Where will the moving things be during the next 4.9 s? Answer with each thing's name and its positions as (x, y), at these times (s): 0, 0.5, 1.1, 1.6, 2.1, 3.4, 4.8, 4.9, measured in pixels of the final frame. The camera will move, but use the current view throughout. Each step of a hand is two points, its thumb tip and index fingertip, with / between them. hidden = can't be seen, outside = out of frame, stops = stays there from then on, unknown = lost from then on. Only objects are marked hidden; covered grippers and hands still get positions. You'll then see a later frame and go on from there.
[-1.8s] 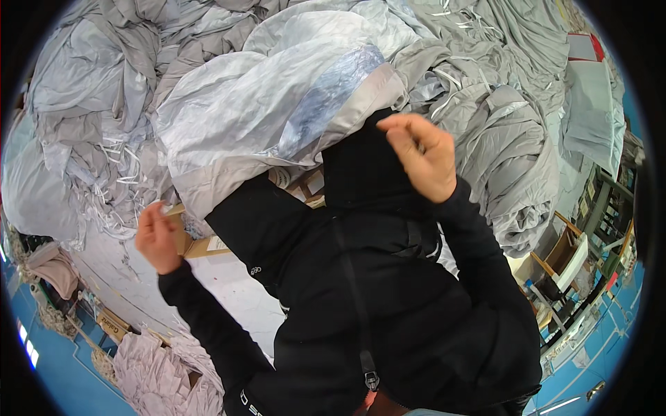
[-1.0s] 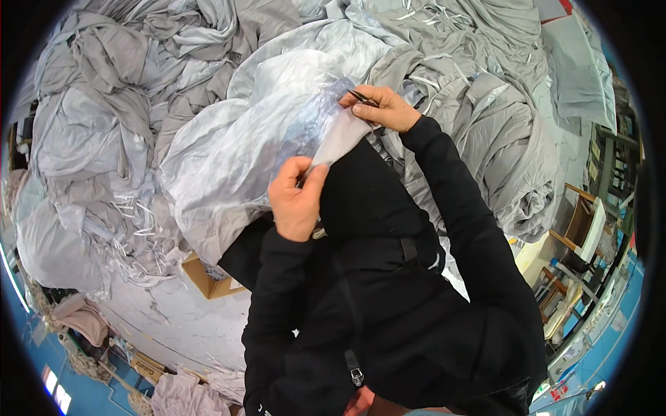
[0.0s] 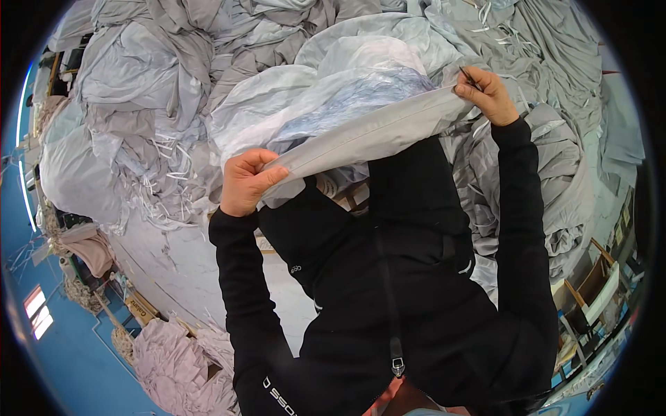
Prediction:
grey and pastel blue-pink patterned fabric cover: (333, 109) (344, 102) (354, 95) (354, 77) (356, 91) (356, 94) (338, 103) (338, 105)
small black thread snips: (471, 80) (480, 77) (461, 77) (458, 79) (458, 74) (483, 75) (418, 39) (417, 42)
left hand: (282, 166)/(281, 162) (290, 151)/(284, 155) (260, 152)/(256, 150) (391, 102)/(389, 94) (196, 172)/(193, 174) (265, 146)/(268, 153) (261, 172)/(257, 178) (270, 171)/(264, 174)
right hand: (455, 88)/(463, 91) (462, 80)/(471, 83) (441, 90)/(451, 89) (438, 88)/(446, 89) (446, 81)/(448, 86) (473, 97)/(483, 95) (400, 50)/(412, 53) (399, 50)/(412, 55)

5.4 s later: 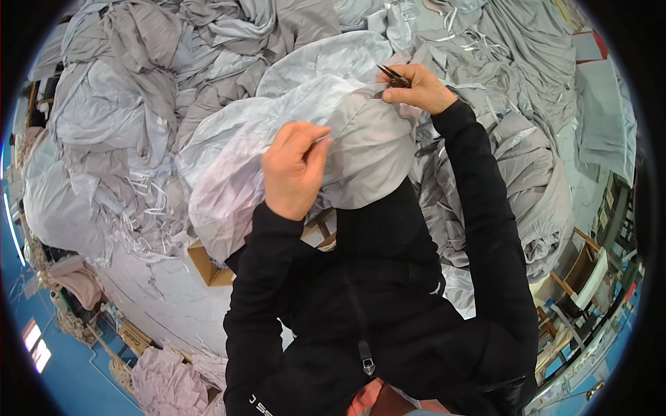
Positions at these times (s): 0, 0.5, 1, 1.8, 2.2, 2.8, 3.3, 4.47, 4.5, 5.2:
grey and pastel blue-pink patterned fabric cover: (302, 114) (320, 110) (305, 101) (316, 121) (314, 115) (314, 115) (311, 147) (287, 155) (285, 152) (311, 117)
small black thread snips: (395, 78) (403, 76) (413, 86) (386, 113) (435, 161) (433, 143) (403, 174) (414, 84) (408, 77) (374, 68)
left hand: (327, 143)/(323, 128) (334, 135)/(332, 137) (368, 125)/(365, 114) (289, 144)/(295, 152) (351, 159)/(353, 150) (167, 262)/(172, 265) (194, 220)/(187, 208) (191, 269)/(175, 261) (183, 267)/(165, 262) (340, 165)/(327, 150)
right hand: (382, 94)/(378, 86) (388, 88)/(384, 89) (394, 100)/(388, 86) (378, 116)/(374, 106) (409, 154)/(411, 153) (416, 138)/(412, 135) (386, 184)/(387, 172) (405, 86)/(393, 75) (396, 79)/(384, 69) (370, 73)/(357, 64)

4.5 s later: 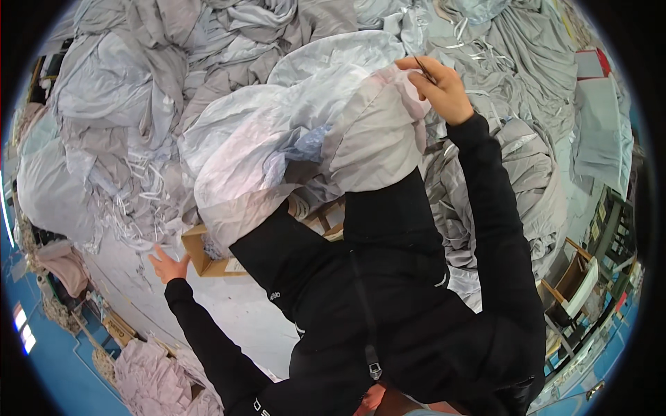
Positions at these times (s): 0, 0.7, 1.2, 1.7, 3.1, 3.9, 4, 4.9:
grey and pastel blue-pink patterned fabric cover: (307, 130) (330, 102) (338, 110) (354, 235) (346, 127) (351, 107) (353, 105) (351, 128)
small black thread snips: (427, 72) (385, 65) (473, 52) (569, 144) (420, 150) (413, 145) stops
left hand: (176, 256)/(158, 249) (358, 149)/(347, 133) (231, 222)/(227, 220) (186, 247)/(186, 249) (393, 149)/(398, 130) (369, 123)/(372, 131) (376, 121)/(379, 128) (343, 159)/(334, 148)
right hand: (415, 73)/(404, 63) (381, 70)/(370, 61) (460, 63)/(460, 58) (556, 138)/(556, 140) (403, 143)/(412, 144) (386, 153)/(400, 129) (385, 153)/(399, 130) (382, 152)/(393, 134)

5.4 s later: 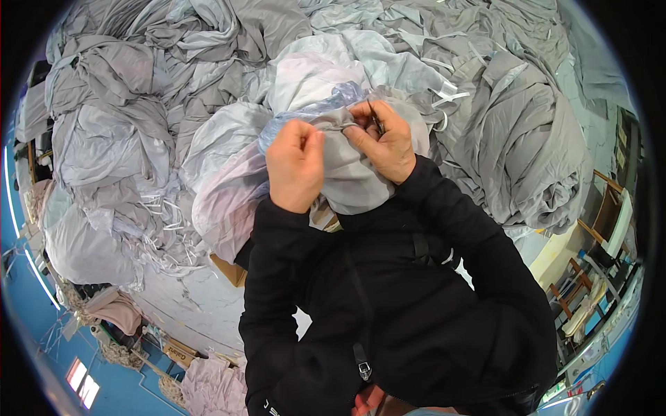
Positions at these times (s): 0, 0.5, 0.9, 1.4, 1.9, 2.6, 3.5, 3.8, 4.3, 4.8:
grey and pastel blue-pink patterned fabric cover: (286, 116) (283, 125) (280, 125) (307, 117) (291, 137) (271, 132) (268, 153) (263, 146) (264, 153) (266, 153)
small black thread snips: (376, 119) (377, 116) (376, 118) (369, 122) (375, 115) (384, 112) (350, 100) stops
left hand: (321, 134)/(314, 136) (336, 131)/(327, 126) (332, 132)/(327, 134) (302, 133)/(294, 136) (255, 175)/(249, 176) (301, 143)/(296, 137) (312, 142)/(311, 141) (298, 154)/(296, 153) (325, 141)/(314, 136) (325, 144)/(314, 148)
right hand: (348, 132)/(353, 113) (350, 127)/(353, 117) (351, 126)/(354, 117) (352, 126)/(354, 122) (356, 121)/(359, 118) (361, 116)/(362, 111) (332, 110)/(337, 107) stops

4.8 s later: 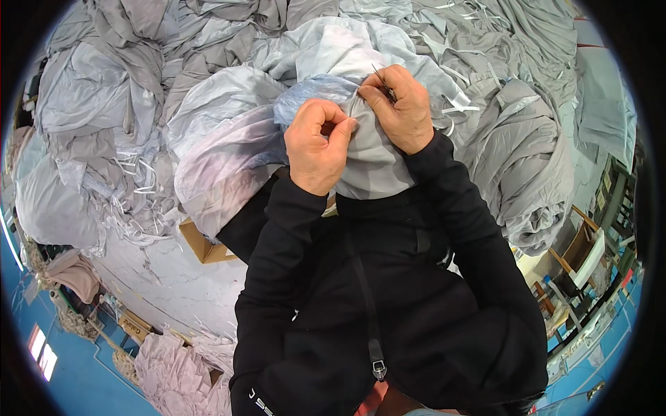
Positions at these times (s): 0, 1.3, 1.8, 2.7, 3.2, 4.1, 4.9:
small black thread snips: (386, 86) (366, 123) (369, 122) (361, 123) (378, 113) (360, 125) (365, 123)
left hand: (350, 121)/(339, 122) (338, 119)/(327, 112) (339, 121)/(328, 116) (339, 123)/(330, 120) (354, 124)/(346, 112) (330, 127)/(324, 126) (345, 130)/(339, 130)
right hand: (364, 89)/(371, 85) (366, 134)/(368, 112) (364, 134)/(371, 111) (367, 131)/(367, 115) (375, 124)/(380, 102) (368, 134)/(365, 112) (366, 136)/(367, 112)

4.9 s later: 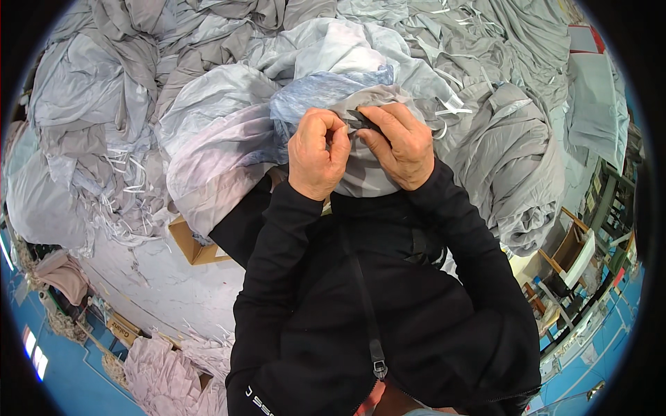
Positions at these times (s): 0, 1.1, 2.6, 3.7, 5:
grey and pastel blue-pink patterned fabric cover: (281, 116) (278, 116) (277, 112) (272, 117) (262, 127)
small black thread snips: (364, 121) (355, 122) (373, 117) (336, 130) (385, 118)
left hand: (344, 127)/(338, 127) (334, 123)/(331, 126) (316, 126)/(316, 128) (317, 126)/(315, 129) (169, 255)/(166, 255)
right hand: (364, 133)/(366, 109) (367, 133)/(362, 113) (375, 128)/(373, 105) (350, 140)/(346, 122) (375, 122)/(372, 101)

